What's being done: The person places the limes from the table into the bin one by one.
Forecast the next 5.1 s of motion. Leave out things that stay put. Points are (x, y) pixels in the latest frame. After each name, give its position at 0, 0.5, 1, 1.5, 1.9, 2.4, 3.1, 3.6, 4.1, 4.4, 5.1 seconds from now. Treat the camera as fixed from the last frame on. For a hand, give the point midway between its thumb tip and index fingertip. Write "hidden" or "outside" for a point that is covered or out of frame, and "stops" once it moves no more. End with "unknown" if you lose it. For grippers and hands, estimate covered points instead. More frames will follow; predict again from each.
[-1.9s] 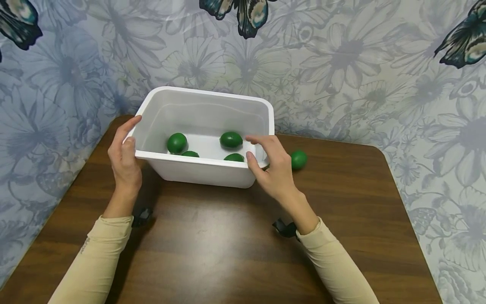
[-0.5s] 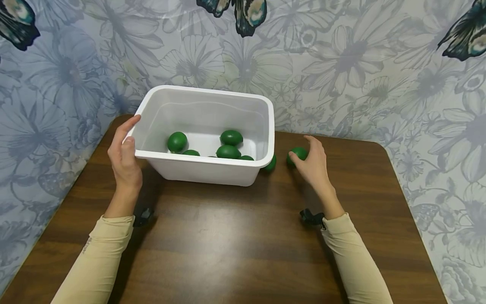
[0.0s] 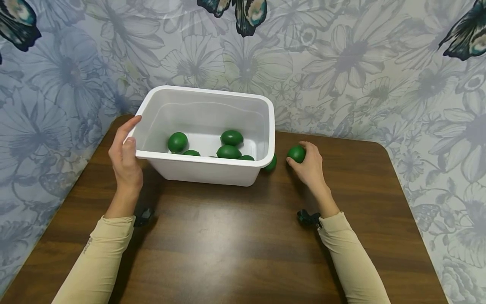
green lime: (296, 155) (296, 156) (296, 154) (293, 146) (295, 139) (289, 136) (265, 137) (251, 154) (246, 159) stops
right hand: (288, 150) (286, 152) (287, 150) (285, 142) (287, 135) (280, 132) (252, 133) (239, 147) (246, 142) (269, 130) (272, 138)

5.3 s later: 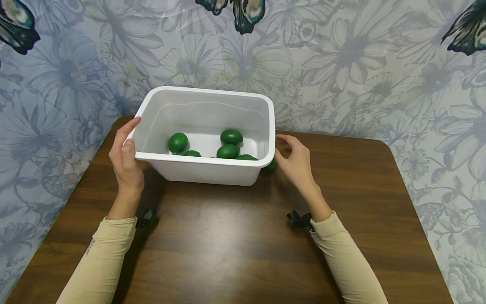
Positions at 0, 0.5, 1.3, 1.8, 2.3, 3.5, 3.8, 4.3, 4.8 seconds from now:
green lime: (272, 165) (274, 160) (280, 155) (285, 150) (291, 142) (276, 131) (266, 133) (253, 145) (249, 154)
right hand: (268, 142) (263, 153) (267, 153) (276, 147) (283, 139) (270, 127) (260, 129) (245, 144) (248, 147)

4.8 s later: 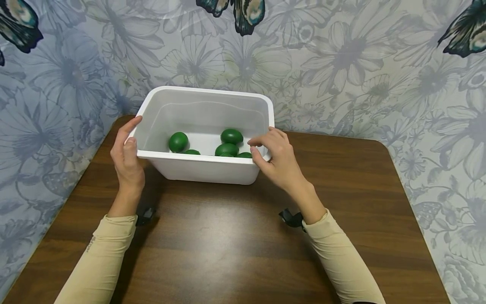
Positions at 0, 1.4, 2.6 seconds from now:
right hand: (245, 147) (246, 141) (319, 135)

